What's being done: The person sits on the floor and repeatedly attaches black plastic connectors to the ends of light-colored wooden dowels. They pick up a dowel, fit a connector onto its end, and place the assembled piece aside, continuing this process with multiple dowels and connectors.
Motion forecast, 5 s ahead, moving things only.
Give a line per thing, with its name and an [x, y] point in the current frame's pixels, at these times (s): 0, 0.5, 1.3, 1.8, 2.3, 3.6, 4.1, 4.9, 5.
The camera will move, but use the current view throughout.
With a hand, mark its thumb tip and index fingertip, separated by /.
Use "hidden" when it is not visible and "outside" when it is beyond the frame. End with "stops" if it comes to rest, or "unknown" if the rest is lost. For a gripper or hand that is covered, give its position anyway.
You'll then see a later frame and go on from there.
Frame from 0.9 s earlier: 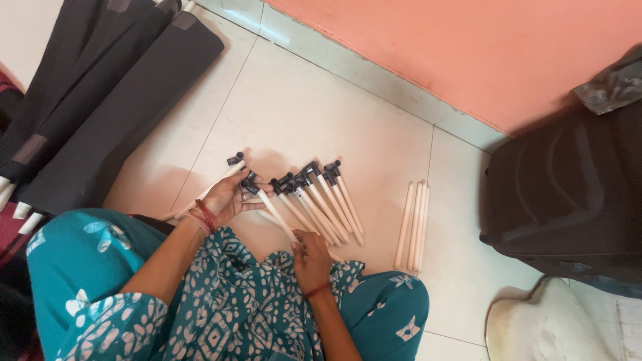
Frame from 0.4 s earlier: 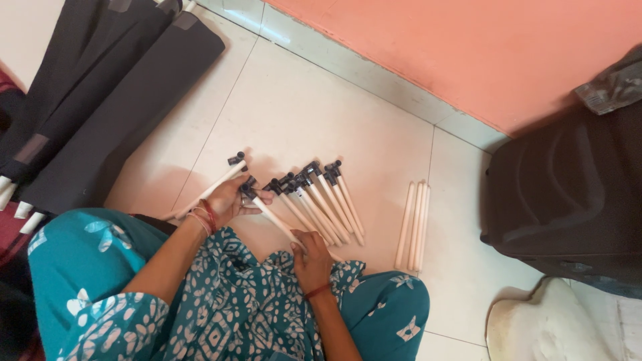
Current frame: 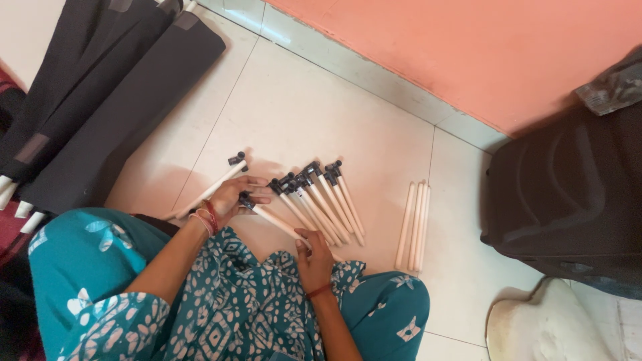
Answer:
light dowel with black connector: [278, 223] [274, 229] [278, 236] [273, 233] [273, 240] [330, 217] [327, 215] [329, 222] [329, 222]
plain light dowel: hidden [204, 202] [204, 202] [204, 202] [204, 202] [204, 202] [204, 202] [262, 194] [273, 207]
left hand: [252, 180]/[266, 181] [264, 184]/[280, 211] [267, 188]/[263, 216] [265, 181]/[277, 198] [262, 188]/[265, 207] [219, 187]/[224, 176] [216, 198]/[216, 190] [260, 192]/[260, 183] [270, 205]/[270, 196]
right hand: [299, 238]/[297, 231] [290, 244]/[290, 235] [292, 248]/[288, 242] [288, 245]/[286, 241] [283, 249]/[283, 242] [333, 246]/[339, 223] [321, 241]/[324, 222] [300, 236]/[300, 228] [292, 241]/[291, 231]

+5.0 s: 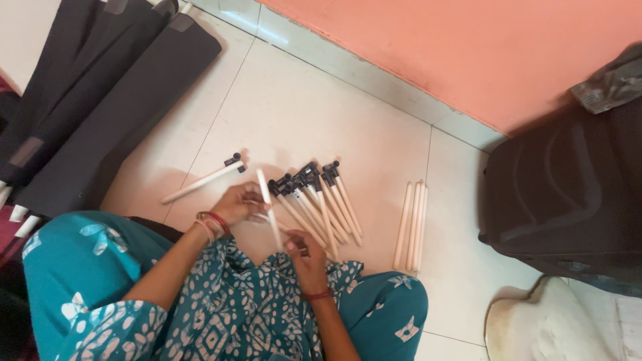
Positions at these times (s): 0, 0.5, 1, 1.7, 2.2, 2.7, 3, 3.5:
plain light dowel: [270, 210] [286, 222] [290, 219] [289, 219] [288, 220] [288, 220] [293, 217] [298, 218]
black plastic connector: hidden hidden hidden [266, 202] [275, 220] [279, 219] [271, 196] [267, 185]
left hand: [268, 207]/[267, 198] [254, 213]/[249, 203] [224, 214]/[231, 214] [259, 206]/[259, 191] [264, 226]/[274, 205] [272, 228]/[281, 219] [266, 208]/[271, 171] [264, 197]/[264, 171]
right hand: [289, 243]/[289, 233] [293, 241]/[288, 233] [296, 239]/[288, 233] [296, 239]/[288, 232] [295, 239]/[288, 233] [295, 239]/[288, 234] [300, 237]/[291, 232] [303, 237]/[293, 233]

